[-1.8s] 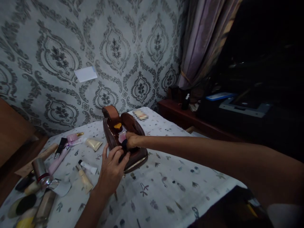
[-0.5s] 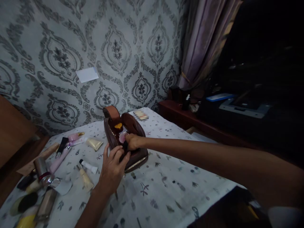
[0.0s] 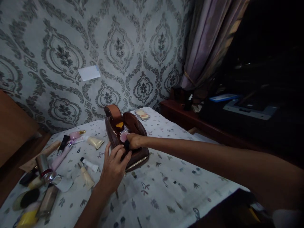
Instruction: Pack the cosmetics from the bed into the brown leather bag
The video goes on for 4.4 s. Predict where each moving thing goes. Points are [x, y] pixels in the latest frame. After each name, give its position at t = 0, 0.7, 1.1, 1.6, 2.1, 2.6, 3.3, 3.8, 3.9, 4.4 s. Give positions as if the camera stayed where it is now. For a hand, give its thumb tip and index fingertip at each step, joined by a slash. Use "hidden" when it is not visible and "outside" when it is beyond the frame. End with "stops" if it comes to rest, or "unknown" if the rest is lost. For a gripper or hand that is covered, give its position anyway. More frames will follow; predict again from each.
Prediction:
left hand: [126, 156]/[131, 152] [126, 156]/[130, 153] [126, 156]/[130, 153] [126, 158]/[130, 154] [125, 157]/[129, 153] [124, 156]/[129, 152] [123, 160]/[129, 152] [94, 165]/[98, 155] [85, 172]/[89, 159] [86, 180]/[91, 171]
right hand: [127, 148]/[128, 145] [126, 132]/[124, 128] [128, 145]/[123, 141] [129, 149]/[125, 145] [126, 143]/[125, 142] [124, 128]/[122, 127] [119, 168]/[130, 179] [84, 205]/[93, 197] [81, 195]/[88, 189] [94, 178]/[90, 172]

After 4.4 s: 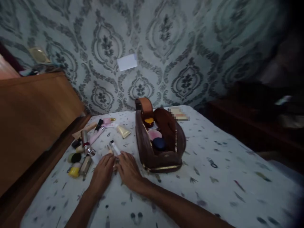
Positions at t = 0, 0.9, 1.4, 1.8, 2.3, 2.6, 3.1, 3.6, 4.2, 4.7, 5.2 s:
black cosmetic tube: [99, 125] [99, 125] [97, 125] [103, 131] [110, 138] stops
pink round container: [107, 121] [107, 121] [107, 121] [107, 121] [107, 121] [111, 122] [108, 123] [105, 151] [115, 159] [118, 159] [123, 158]
left hand: [112, 164]/[117, 158] [86, 147]/[91, 141] [100, 130]/[99, 126] unknown
right hand: [119, 164]/[116, 158] [120, 165]/[115, 158] [120, 166]/[114, 160] [120, 166]/[113, 161] [121, 165]/[115, 160] [121, 165]/[115, 159] [121, 165]/[115, 158] [114, 157]/[114, 148] [124, 156]/[120, 149] [115, 170]/[121, 151] [118, 174]/[125, 145]

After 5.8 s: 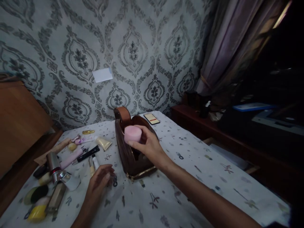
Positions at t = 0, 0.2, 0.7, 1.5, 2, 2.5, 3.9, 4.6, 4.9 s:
wide cream tube with white cap: [104, 143] [104, 143] [104, 143] [104, 143] [104, 143] [104, 143] hidden [96, 148] [94, 153]
left hand: [109, 171]/[112, 167] [112, 172]/[115, 168] [113, 172]/[117, 170] [115, 174]/[118, 171] [115, 177]/[117, 173] [116, 179]/[119, 179] [120, 185]/[124, 185] [103, 168]/[104, 162] [92, 164]/[93, 161]
right hand: [129, 142]/[132, 128] [130, 135]/[134, 126] [129, 135]/[133, 131] [133, 143]/[133, 136] [132, 143]/[133, 139] [130, 130]/[128, 125] [96, 145]/[98, 137] [88, 151]/[95, 137] [88, 151]/[91, 143]

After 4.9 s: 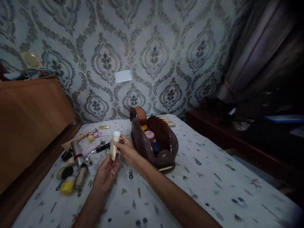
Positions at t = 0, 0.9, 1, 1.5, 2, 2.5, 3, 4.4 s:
wide cream tube with white cap: [114, 145] [116, 148] [116, 148] [114, 147] [133, 120] [147, 112] [148, 117] [147, 124]
left hand: [112, 155]/[113, 152] [116, 157]/[112, 152] [116, 157]/[112, 152] [119, 158]/[115, 153] [122, 159]/[117, 154] [125, 160]/[121, 157] [126, 160]/[122, 157] [129, 161]/[127, 160]
right hand: [113, 142]/[114, 136] [120, 138]/[120, 140] [120, 138]/[120, 140] [114, 141]/[114, 132] [134, 118]/[135, 112] [147, 103]/[149, 101] [146, 113]/[147, 108] [146, 123]/[147, 120]

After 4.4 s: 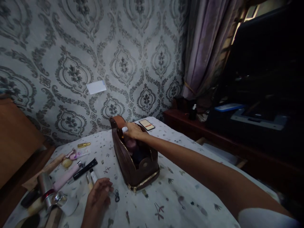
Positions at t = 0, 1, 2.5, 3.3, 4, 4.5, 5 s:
left hand: [109, 183]/[109, 180] [109, 184]/[109, 180] [111, 184]/[111, 181] [118, 184]/[115, 183] stops
right hand: [125, 133]/[125, 129] [125, 132]/[124, 128] [118, 135]/[120, 131] [122, 134]/[122, 130] [121, 134]/[122, 131] [121, 136]/[119, 132] [121, 137]/[119, 133]

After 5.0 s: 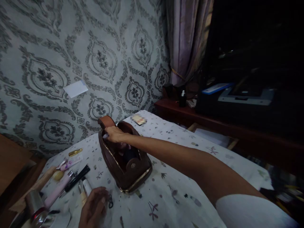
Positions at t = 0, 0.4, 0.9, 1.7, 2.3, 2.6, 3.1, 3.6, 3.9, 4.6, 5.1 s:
slim beige tube with silver cap: [83, 194] [83, 194] [83, 194] [83, 194] [83, 194] [83, 194] [83, 194] [83, 194] [83, 194] [76, 198] [74, 201]
right hand: [107, 140]/[106, 135] [110, 141]/[107, 137] [110, 142]/[107, 138] [112, 141]/[108, 138] [100, 145]/[99, 149] [77, 227]/[89, 221] [96, 201]/[93, 205] [97, 197]/[93, 197] [90, 203]/[85, 195] [90, 195]/[86, 190] [88, 198]/[85, 194]

